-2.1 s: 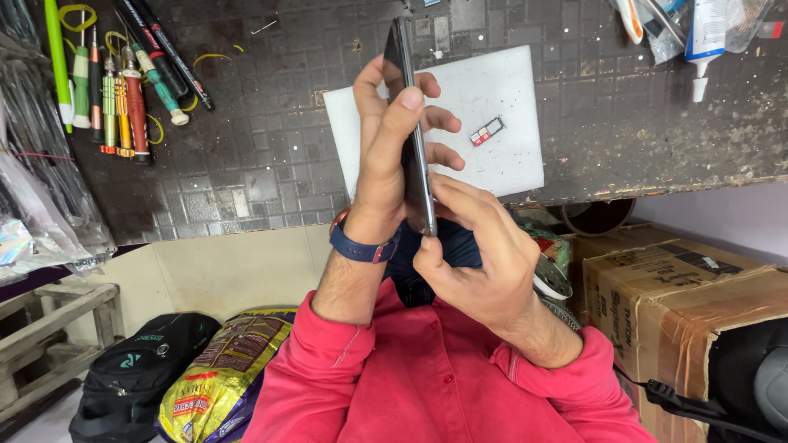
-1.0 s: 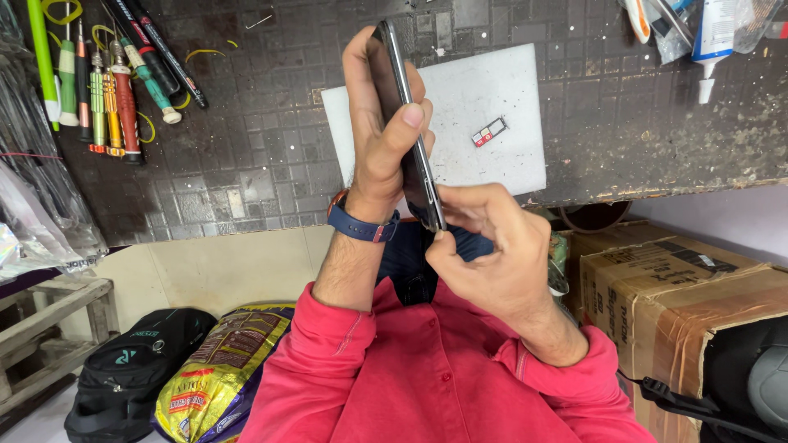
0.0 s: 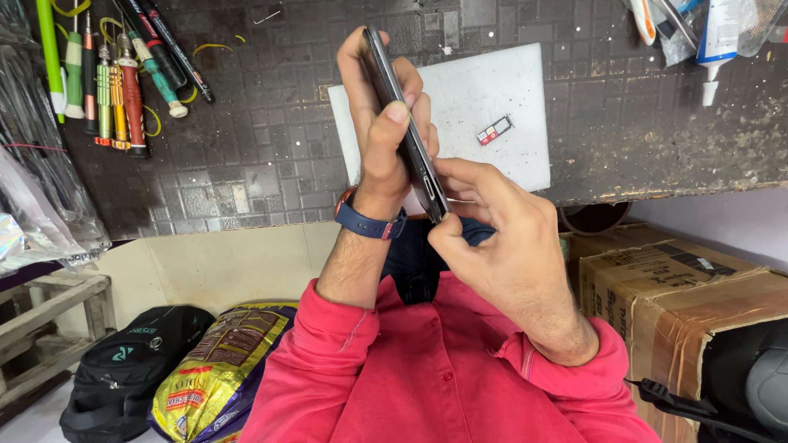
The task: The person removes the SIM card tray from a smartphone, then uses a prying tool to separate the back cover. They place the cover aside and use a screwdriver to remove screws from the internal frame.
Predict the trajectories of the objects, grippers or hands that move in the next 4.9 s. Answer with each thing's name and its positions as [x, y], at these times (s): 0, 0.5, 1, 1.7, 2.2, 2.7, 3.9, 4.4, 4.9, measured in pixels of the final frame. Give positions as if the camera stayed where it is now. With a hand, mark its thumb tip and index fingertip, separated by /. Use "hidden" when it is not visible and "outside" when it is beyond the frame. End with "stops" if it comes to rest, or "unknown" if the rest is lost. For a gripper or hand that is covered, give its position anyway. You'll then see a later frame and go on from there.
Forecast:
smartphone body: [404, 126] [419, 133] [446, 151] [415, 133] [405, 116] [401, 115] [393, 134] stops
gray phone back cover: [411, 126] [429, 133] [463, 154] [447, 137] [444, 119] [430, 112] [415, 131] stops
SIM card tray: [494, 130] [494, 130] [494, 130] [494, 130] [494, 130] [494, 130] [496, 138] [527, 127] [589, 106]
left hand: [401, 104]/[380, 31] [423, 119]/[401, 39] [469, 148]/[453, 59] [417, 103]/[451, 51] [393, 75]/[443, 40] [379, 73]/[445, 58] [378, 97]/[432, 51] [380, 96]/[434, 51] [375, 95]/[443, 53]
right hand: [450, 214]/[442, 157] [465, 141]/[455, 89] [489, 80]/[482, 54] [487, 45]/[474, 33] [546, 38]/[543, 28] [546, 126]/[537, 116] [504, 144]/[513, 129] [540, 122]/[548, 123] [604, 109]/[614, 105]

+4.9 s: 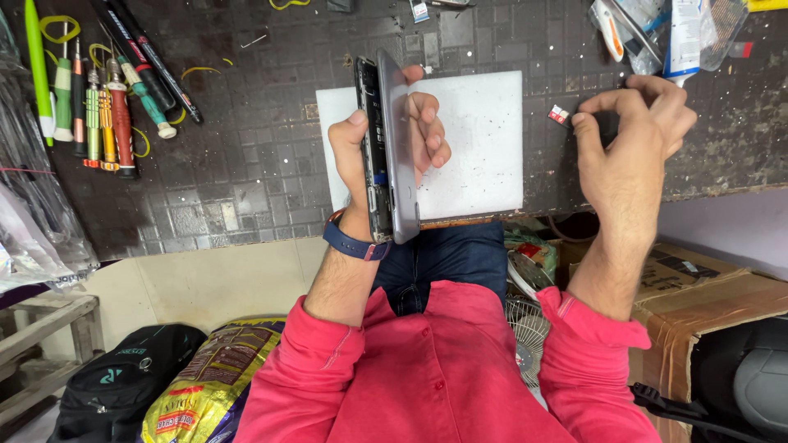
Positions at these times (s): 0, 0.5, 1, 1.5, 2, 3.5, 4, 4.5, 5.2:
smartphone body: [373, 150] [373, 156] [393, 172] [420, 168] [489, 163] [431, 154] [433, 159] [440, 159] [427, 166]
gray phone back cover: [398, 146] [399, 151] [415, 167] [440, 163] [511, 153] [441, 154] [439, 158] [446, 153] [452, 131]
white foam pad: [422, 150] [422, 150] [422, 150] [422, 150] [422, 150] [435, 166] stops
left hand: [356, 113]/[420, 71] [362, 116]/[418, 62] [389, 151]/[424, 67] [416, 172]/[423, 59] [394, 164]/[370, 118] [437, 238]/[423, 208] [417, 219]/[380, 147] [410, 197]/[387, 130] [405, 143]/[384, 114]
right hand: [578, 120]/[587, 116] [394, 254]/[449, 156] [409, 240]/[443, 174] [441, 229]/[469, 165] [500, 217]/[542, 148] [476, 200]/[471, 127] [471, 202]/[459, 132] [480, 198]/[482, 128] [518, 136]/[512, 106]

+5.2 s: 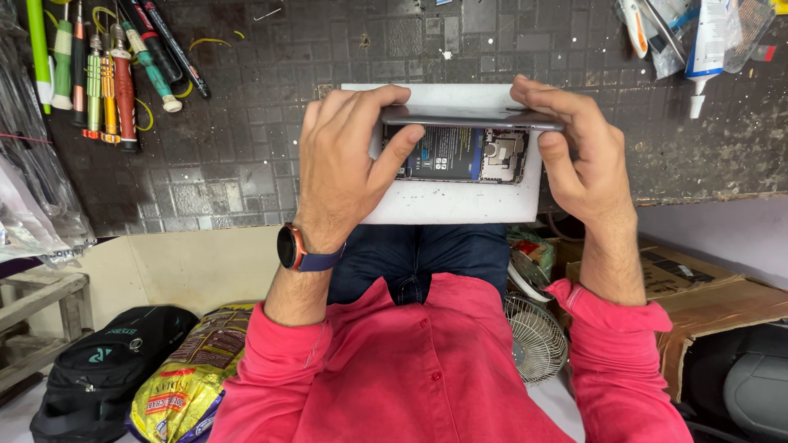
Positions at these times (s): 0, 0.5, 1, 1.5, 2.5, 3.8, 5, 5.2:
gray phone back cover: [472, 119] [471, 115] [475, 121] [466, 134] [459, 155] stops
left hand: [423, 129]/[402, 97] [411, 112]/[401, 94] [396, 118]/[412, 100] [380, 128]/[416, 119] [435, 197]/[436, 109] [436, 194]/[439, 119] stops
right hand: [539, 129]/[535, 96] [564, 116]/[581, 100] [547, 145]/[525, 137] [598, 130]/[582, 105] [495, 207]/[508, 118] [510, 136]/[507, 122] [524, 108]/[507, 119] [516, 115]/[504, 119]

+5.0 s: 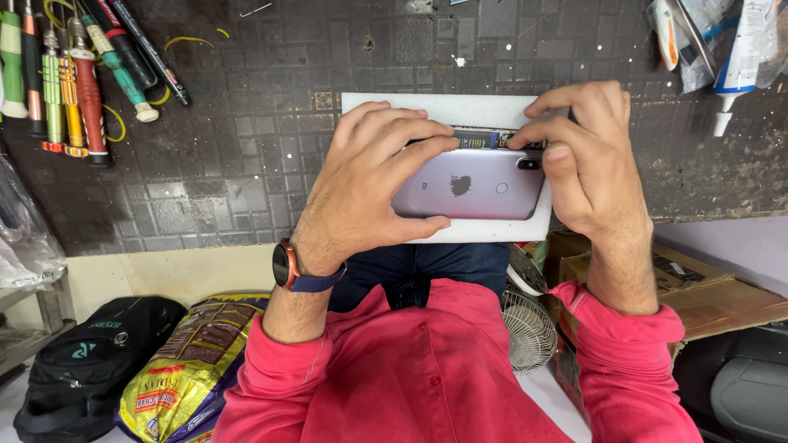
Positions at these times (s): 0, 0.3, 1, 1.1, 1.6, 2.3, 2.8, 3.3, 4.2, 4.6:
metal tweezers: [694, 32] [694, 32] [694, 32] [694, 32] [694, 32] [700, 38] [653, 59] [602, 82] [559, 95] [544, 65]
right hand: [547, 143]/[523, 142] [537, 148]/[519, 142] [568, 143]/[529, 142] [562, 148]/[526, 145] [558, 151]/[518, 143] [697, 82]/[716, 55] [755, 86]/[758, 65] [552, 117]/[554, 108] [532, 113]/[540, 105] [526, 103]/[529, 97]

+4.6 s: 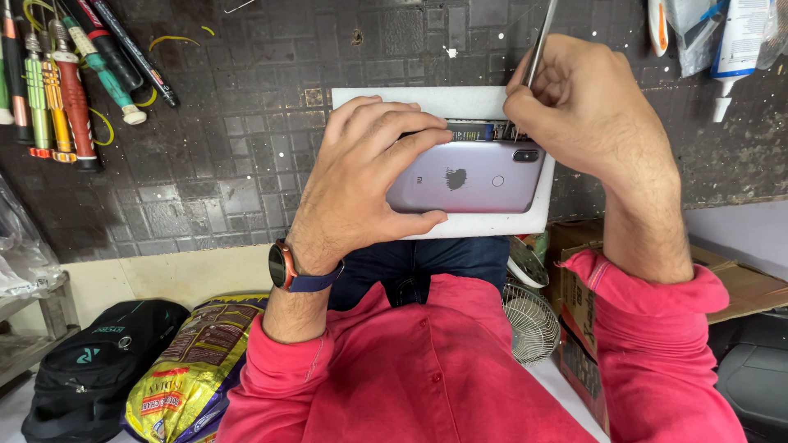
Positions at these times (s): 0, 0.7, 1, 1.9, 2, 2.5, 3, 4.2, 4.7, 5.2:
gray phone back cover: [465, 177] [466, 197] [482, 209] [657, 143] [671, 141] [653, 122] [657, 113] [675, 85] [675, 85] [666, 96]
SIM card tray: [597, 119] [597, 119] [597, 119] [597, 119] [597, 119] [597, 119] [597, 119] [598, 115] [598, 120] [668, 93]
metal tweezers: [537, 55] [562, 147] [591, 202] [733, 244] [705, 251] [650, 226] [665, 208] [625, 103] [621, 95] [717, 65]
left hand: [440, 216]/[445, 137] [440, 223]/[450, 167] [426, 235]/[417, 129] [441, 207]/[437, 131] [443, 209]/[439, 123] [443, 203]/[438, 122] [438, 198]/[436, 120] [433, 200]/[427, 119] stops
right hand: [519, 94]/[523, 88] [533, 189]/[545, 167] [556, 229]/[565, 213] [679, 217]/[693, 229] [676, 219]/[684, 229] [642, 196]/[652, 205] [652, 200]/[660, 197] [601, 130]/[621, 126] [610, 122]/[620, 127] [682, 106]/[694, 108]

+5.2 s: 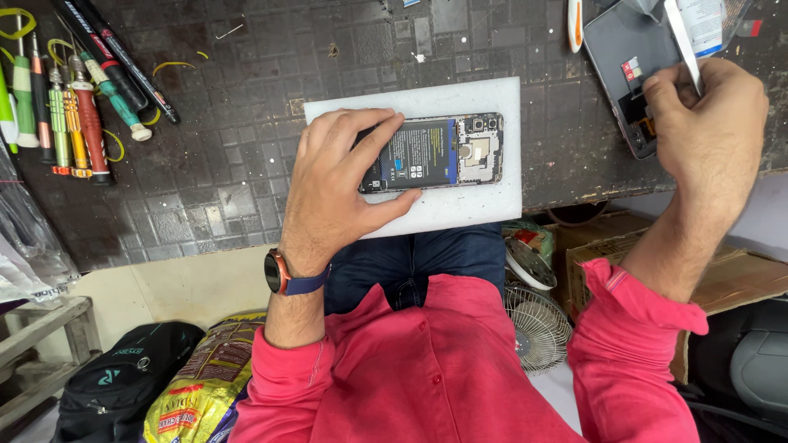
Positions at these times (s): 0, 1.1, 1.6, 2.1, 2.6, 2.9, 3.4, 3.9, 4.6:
gray phone back cover: [638, 79] [633, 133] [656, 87] [664, 91] stops
SIM card tray: [633, 74] [656, 99] stops
metal tweezers: [683, 44] [693, 115] [735, 78] [552, 128] [561, 123] [559, 113] [560, 53] stops
white and blue glue tube: [704, 27] [704, 27] [711, 22] outside stops
right hand: [655, 87]/[670, 89] [635, 182]/[694, 122] [673, 138]/[725, 94] [577, 171]/[582, 136] [567, 150]/[585, 143] [576, 165]/[595, 164] [578, 127]/[589, 128] [556, 139]/[560, 132] [571, 150]/[560, 126]

